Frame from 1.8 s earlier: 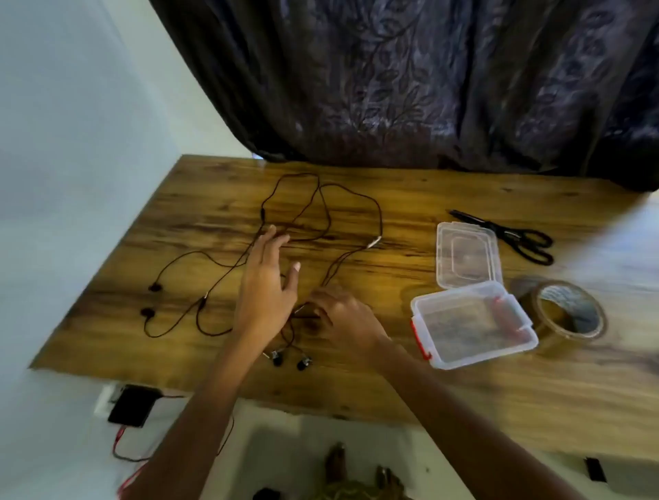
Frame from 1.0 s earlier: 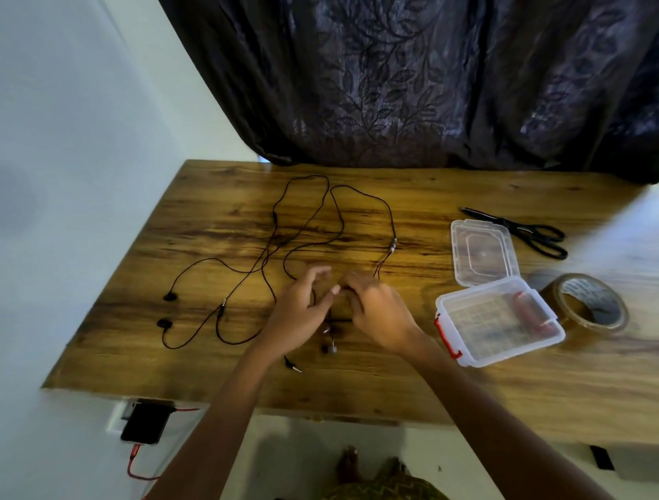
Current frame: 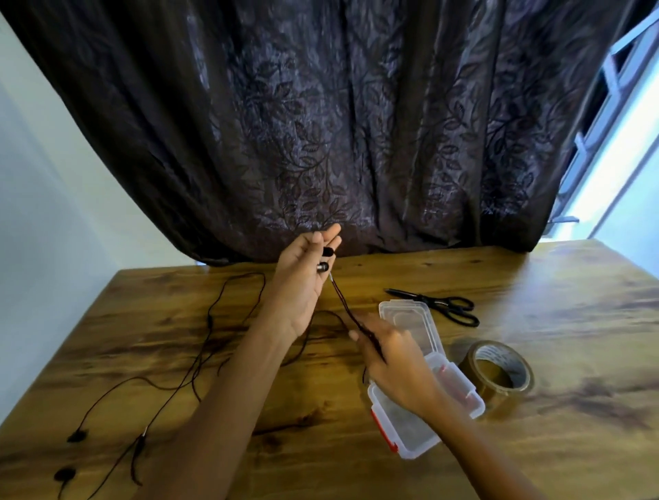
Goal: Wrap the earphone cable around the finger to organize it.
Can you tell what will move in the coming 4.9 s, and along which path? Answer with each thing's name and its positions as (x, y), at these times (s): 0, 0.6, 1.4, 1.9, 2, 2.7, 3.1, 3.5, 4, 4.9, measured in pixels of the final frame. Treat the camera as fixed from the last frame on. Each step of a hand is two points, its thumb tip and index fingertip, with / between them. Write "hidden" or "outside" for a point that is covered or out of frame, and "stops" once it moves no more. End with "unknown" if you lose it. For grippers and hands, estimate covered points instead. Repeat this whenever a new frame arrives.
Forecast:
black earphones with silver earbuds: (338, 291) (356, 276) (370, 234) (407, 224) (401, 217) (393, 158) (434, 192) (419, 164) (389, 123) (423, 133)
left hand: (322, 233)/(338, 240) (360, 235)/(386, 268) (366, 200)/(367, 175) (410, 176)/(455, 206) (406, 165)/(453, 201) (371, 124)/(411, 128) (424, 129)/(467, 171) (377, 96)/(471, 157) (327, 77)/(424, 92) (416, 65)/(492, 101)
right hand: (350, 330)/(339, 317) (387, 245)/(384, 241) (405, 281)/(401, 284) (430, 173)/(430, 168) (435, 167)/(435, 163) (422, 238)/(412, 225) (456, 156)/(453, 148) (465, 134)/(456, 135) (425, 234)/(416, 202) (465, 108)/(451, 107)

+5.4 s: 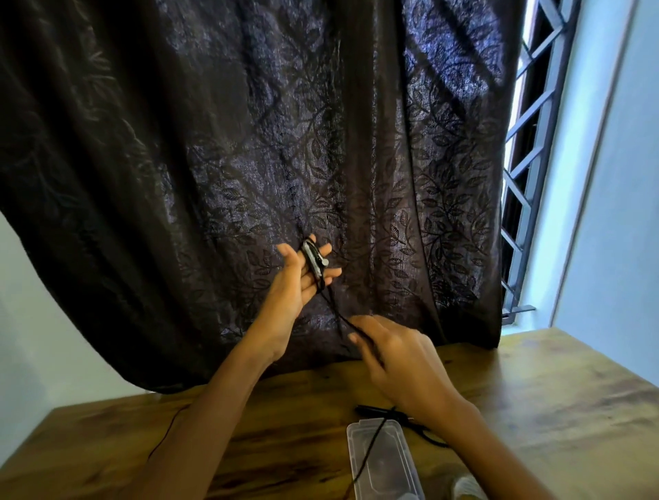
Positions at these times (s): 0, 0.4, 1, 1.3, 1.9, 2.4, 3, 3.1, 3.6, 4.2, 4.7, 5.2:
black earphones with silver earbuds: (314, 262) (345, 311) (295, 267) (283, 274) (342, 318) (323, 304) (302, 339) (302, 343) (332, 367) (327, 414) (313, 442) (292, 474)
left hand: (290, 246)/(327, 229) (334, 280)/(380, 294) (262, 234)/(321, 245) (230, 240)/(299, 246) (335, 279)/(374, 305) (349, 297)/(358, 292) (309, 306)/(318, 308) (308, 308)/(317, 311) (330, 332)/(359, 346) (322, 347)/(341, 383) (328, 406)/(334, 409) (311, 455)/(321, 452)
right hand: (351, 331)/(342, 316) (356, 279)/(360, 275) (362, 301)/(360, 301) (352, 352)/(339, 332) (347, 263)/(348, 263) (362, 316)/(359, 312) (311, 394)/(316, 367) (302, 410)/(303, 369) (318, 372)/(326, 356) (321, 383)/(317, 367) (316, 412)/(314, 403) (317, 454)/(320, 433)

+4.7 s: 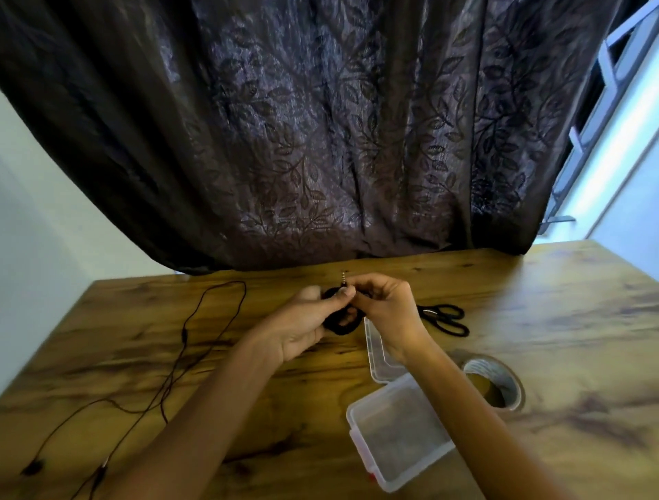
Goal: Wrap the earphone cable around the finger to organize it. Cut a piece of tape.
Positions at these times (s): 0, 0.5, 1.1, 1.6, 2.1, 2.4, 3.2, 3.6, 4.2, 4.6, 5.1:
black earphones with silver earbuds: (342, 315) (314, 343) (319, 371) (323, 372) (316, 375) (333, 375) stops
roll of brown packing tape: (491, 385) (491, 385) (491, 385) (491, 385) (491, 385) (491, 385) (485, 386) (484, 369) (442, 323) (446, 336) (440, 343)
left hand: (355, 288)/(359, 292) (333, 331)/(343, 329) (326, 370)/(328, 354) (329, 369)/(329, 351) (329, 363)/(328, 349) (332, 354)/(331, 342) (386, 345)/(386, 340) (402, 352)/(405, 345) (443, 344)/(453, 316) (448, 350)/(465, 324) (441, 368)/(456, 334)
right hand: (342, 293)/(341, 284) (339, 330)/(343, 314) (338, 365)/(340, 360) (336, 372)/(344, 366) (331, 367)/(330, 351) (338, 356)/(337, 344) (475, 420)/(466, 402) (501, 400)/(499, 367) (451, 347)/(474, 319) (463, 339)/(458, 319) (471, 319)/(467, 323)

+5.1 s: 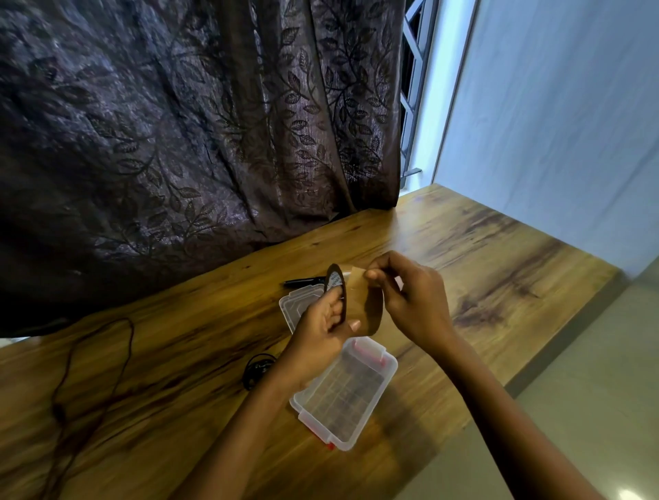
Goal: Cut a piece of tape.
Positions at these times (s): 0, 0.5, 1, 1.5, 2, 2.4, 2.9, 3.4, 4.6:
roll of brown packing tape: (353, 299) (350, 321) (334, 307) (321, 298) (316, 293) (311, 298) (291, 288) (287, 297) (288, 320)
black scissors: (303, 282) (303, 282) (331, 279) (350, 276) (346, 285) (347, 283) (371, 254) (354, 279) (351, 293)
left hand: (360, 320)/(363, 285) (346, 279)/(345, 258) (331, 261)/(339, 268) (313, 258)/(324, 263) (307, 251)/(317, 255) (302, 254)/(313, 257) (278, 240)/(289, 243) (282, 240)/(294, 241) (285, 257)/(298, 260)
right hand: (371, 267)/(369, 272) (350, 266)/(348, 269) (335, 268)/(339, 268) (362, 274)/(354, 269) (346, 289)/(346, 278) (358, 294)/(362, 292) (366, 286)/(386, 275) (367, 320)/(385, 284) (362, 324)/(397, 293)

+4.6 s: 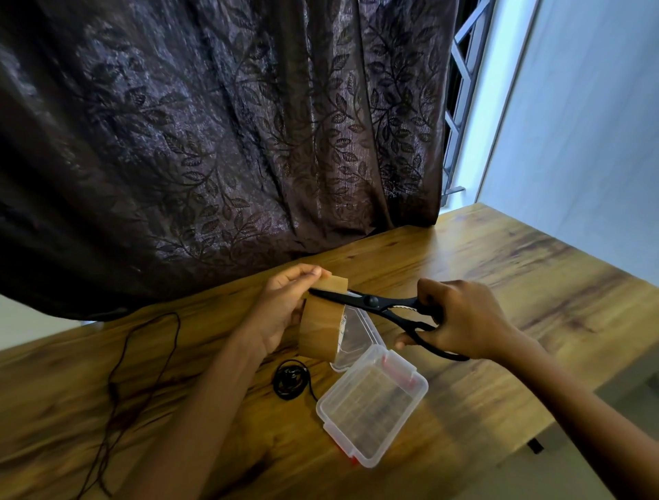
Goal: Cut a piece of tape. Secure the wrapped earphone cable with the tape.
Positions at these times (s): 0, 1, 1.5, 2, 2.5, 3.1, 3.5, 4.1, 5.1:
roll of brown packing tape: (321, 328) (329, 316) (325, 321) (325, 326) (337, 319) (390, 308) (395, 307) stops
black scissors: (384, 307) (397, 293) (415, 315) (415, 320) (423, 320) stops
small strip of brown tape: hidden (321, 267) (320, 274) (321, 278) (331, 273) (319, 288) (309, 297) (309, 307) (325, 310)
left hand: (322, 267)/(335, 271) (308, 257)/(318, 263) (306, 264)/(314, 269) (309, 268)/(317, 274) (318, 266)/(326, 269) (305, 280)/(311, 281) (294, 290)/(302, 291) (296, 300)/(304, 301) (306, 353)/(310, 347)
right hand: (393, 340)/(431, 311) (388, 324)/(424, 319) (422, 335)/(433, 339) (427, 337)/(434, 339) (344, 334)/(342, 315) (398, 325)/(394, 310) (387, 323)/(392, 318) (361, 310)/(362, 304) (337, 310)/(332, 320)

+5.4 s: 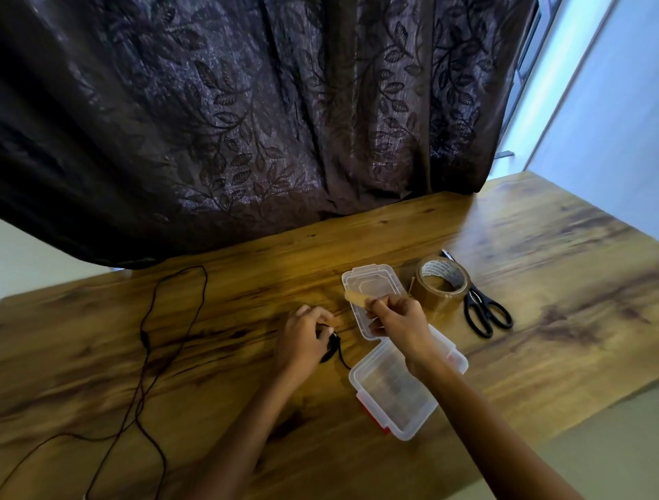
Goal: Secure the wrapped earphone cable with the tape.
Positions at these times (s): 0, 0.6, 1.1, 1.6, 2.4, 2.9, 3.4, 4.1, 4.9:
black earphones with silver earbuds: (329, 345) (330, 345) (329, 344) (321, 306) (341, 299) (345, 295) (322, 255) (331, 251) (353, 252)
small strip of brown tape: (356, 298) (328, 304) (324, 295) (344, 254) (362, 220) (377, 217) (392, 252) (393, 231) (428, 211)
left hand: (330, 321)/(332, 313) (329, 338)/(321, 330) (325, 338)/(322, 326) (328, 298)/(320, 288) (350, 281)/(355, 290) (354, 287)/(358, 290) (324, 240)/(328, 245) (326, 239)/(335, 251) (339, 249)/(367, 251)
right hand: (370, 298)/(365, 310) (336, 308)/(340, 334) (331, 296)/(328, 327) (349, 267)/(326, 307) (368, 232)/(342, 292) (383, 232)/(364, 288) (398, 265)/(350, 308) (392, 246)/(345, 310) (415, 227)/(335, 251)

